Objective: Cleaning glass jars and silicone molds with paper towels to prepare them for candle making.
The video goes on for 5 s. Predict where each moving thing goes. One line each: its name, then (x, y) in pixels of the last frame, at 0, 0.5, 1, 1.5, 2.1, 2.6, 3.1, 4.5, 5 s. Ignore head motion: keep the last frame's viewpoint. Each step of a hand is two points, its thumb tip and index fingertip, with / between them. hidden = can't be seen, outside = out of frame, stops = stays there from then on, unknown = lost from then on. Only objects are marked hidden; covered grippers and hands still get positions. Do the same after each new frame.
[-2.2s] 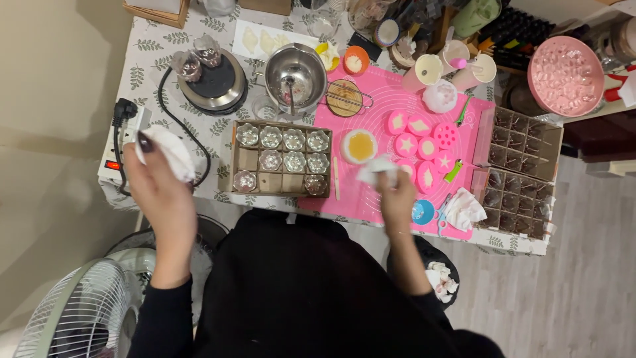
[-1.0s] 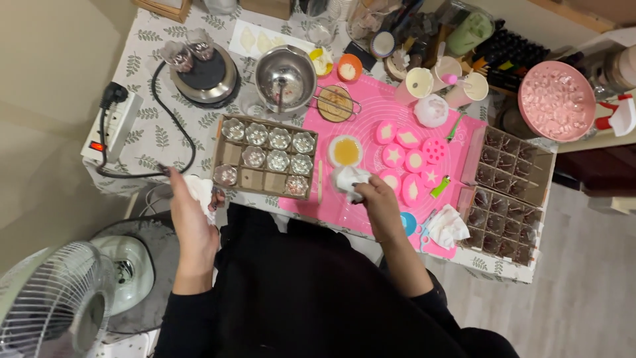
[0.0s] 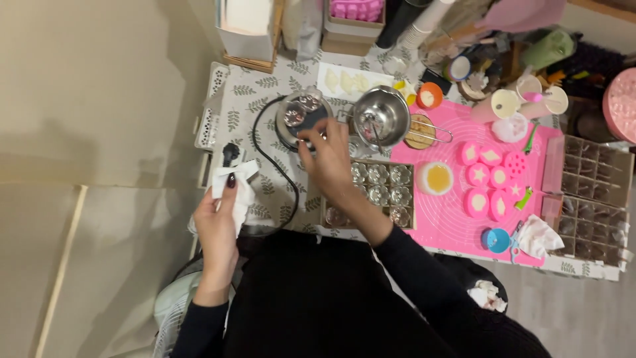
white paper towel: (237, 206) (228, 209) (222, 199) (227, 207) (239, 201) (231, 202) (227, 195) (247, 187) (279, 182)
small crumpled paper towel: (235, 176) (223, 183) (215, 171) (223, 178) (234, 172) (223, 172) (219, 166) (245, 158) (279, 152)
small fluted glass jar: (293, 114) (293, 114) (293, 114) (293, 114) (293, 114) (293, 114) (288, 109) (376, 106) (395, 104)
left hand: (233, 185)/(237, 178) (218, 190)/(225, 185) (208, 180)/(218, 176) (215, 184)/(228, 184) (227, 180)/(239, 183) (217, 180)/(228, 175) (212, 179)/(221, 171) (239, 165)/(251, 164) (272, 158)/(287, 162)
right hand: (301, 146)/(301, 137) (292, 127)/(293, 117) (282, 175)/(313, 164) (284, 164)/(313, 156) (290, 166)/(314, 155) (277, 140)/(280, 133) (280, 125)/(286, 120) (396, 106)/(393, 110) (411, 108)/(405, 111)

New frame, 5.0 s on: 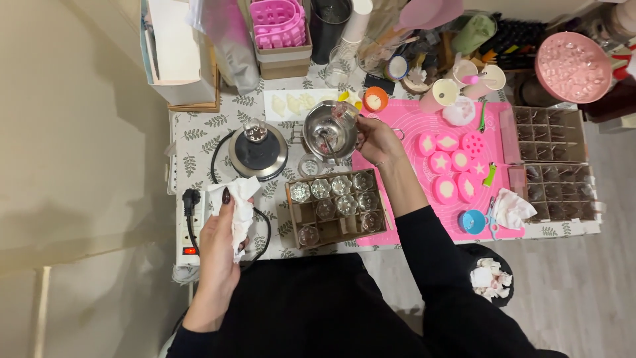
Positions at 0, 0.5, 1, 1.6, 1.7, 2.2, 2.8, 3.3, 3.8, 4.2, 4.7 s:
white paper towel: (240, 221) (257, 212) (268, 213) (293, 201) (301, 193) (323, 152) (318, 161) (334, 203) (317, 213) (297, 228) (298, 217)
small crumpled paper towel: (235, 192) (250, 183) (259, 184) (292, 175) (300, 167) (330, 131) (330, 136) (347, 185) (324, 195) (310, 210) (314, 194)
small fluted glass jar: (345, 115) (347, 115) (347, 116) (345, 117) (344, 117) (339, 117) (347, 111) (373, 170) (343, 188) (347, 207) (443, 220)
left hand: (227, 200)/(246, 199) (241, 195)/(258, 192) (249, 200)/(264, 195) (280, 185)/(292, 182) (289, 179)/(301, 176) (319, 134)/(328, 129) (315, 142)/(324, 140) (333, 181)/(340, 184) (317, 191)/(327, 193) (294, 215)/(305, 214) (299, 200)/(309, 198)
right hand: (360, 116)/(355, 120) (364, 118)/(359, 119) (364, 119)/(358, 120) (360, 119)/(356, 122) (360, 119)/(356, 122) (357, 122)/(350, 124) (365, 116)/(356, 117) (386, 177)/(385, 172) (350, 207)/(345, 193) (361, 213)/(360, 207) (436, 226)/(438, 223)

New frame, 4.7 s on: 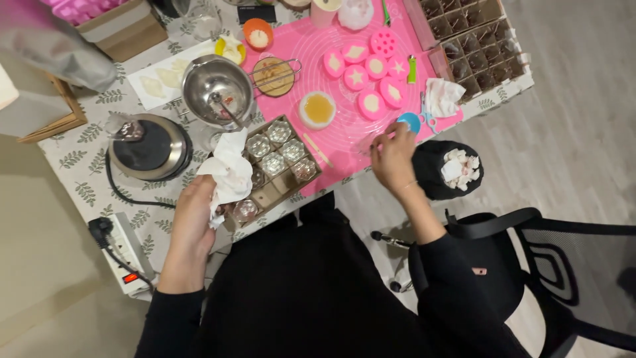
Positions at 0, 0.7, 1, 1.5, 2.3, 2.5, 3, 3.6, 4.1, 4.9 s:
white paper towel: (221, 194) (294, 188) (341, 187) (355, 187) (363, 187) (364, 186) (356, 199) (339, 208) (338, 200) (344, 184)
small crumpled paper towel: (230, 163) (296, 161) (347, 161) (358, 155) (369, 162) (370, 159) (405, 118) (383, 166) (366, 148) (370, 140)
small fluted glass jar: (381, 140) (361, 136) (374, 141) stops
left hand: (214, 176)/(227, 170) (287, 181)/(295, 177) (336, 174)/(343, 165) (343, 168)/(353, 165) (366, 171)/(362, 161) (363, 168)/(364, 161) (358, 190)/(348, 163) (330, 206)/(323, 194) (334, 202)/(331, 192) (336, 188)/(336, 180)
right hand: (376, 148)/(377, 145) (365, 158)/(364, 144) (385, 180)/(373, 148) (377, 173)/(368, 154) (386, 164)/(374, 162) (390, 161)/(373, 154) (420, 125)/(412, 115) (390, 169)/(388, 161) (371, 164)/(368, 147) (376, 147)/(375, 139)

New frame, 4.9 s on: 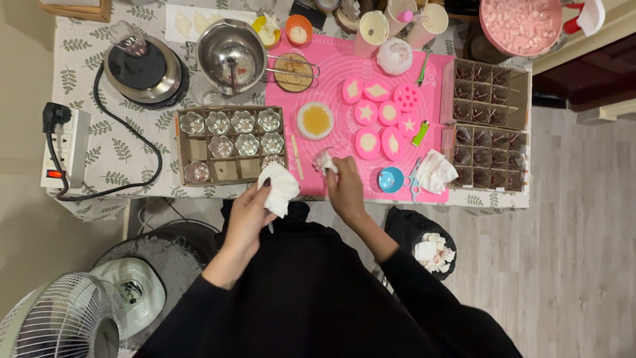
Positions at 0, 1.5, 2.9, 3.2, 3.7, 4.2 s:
white paper towel: (278, 188) (241, 150) (257, 134) (233, 125) (230, 130) (236, 134)
small crumpled paper towel: (326, 162) (232, 160) hidden (227, 143) (235, 148) hidden
small fluted glass jar: (324, 162) (232, 154) (250, 143) (226, 142) (228, 146) (230, 147)
left hand: (267, 187)/(275, 181) (217, 155)/(241, 149) (236, 144)/(250, 119) (210, 126)/(238, 129) (210, 143)/(233, 120) (217, 141)/(236, 127)
right hand: (329, 172)/(331, 163) (253, 182)/(231, 156) (256, 153)/(258, 144) (243, 153)/(233, 133) (240, 154)/(239, 145) (239, 153)/(239, 142)

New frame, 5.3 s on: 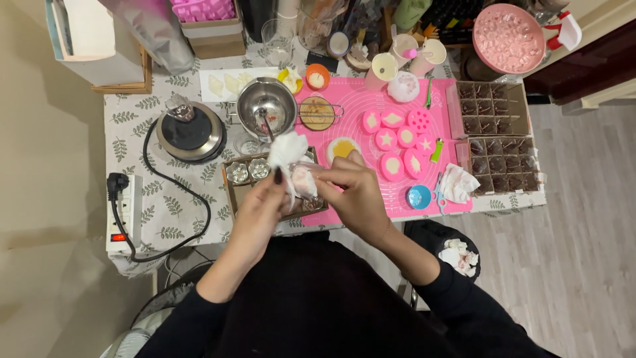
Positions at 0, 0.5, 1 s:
white paper towel: (289, 161) (283, 162) (297, 177)
left hand: (284, 182)/(292, 178) (253, 161)/(299, 164) (281, 178)/(301, 177)

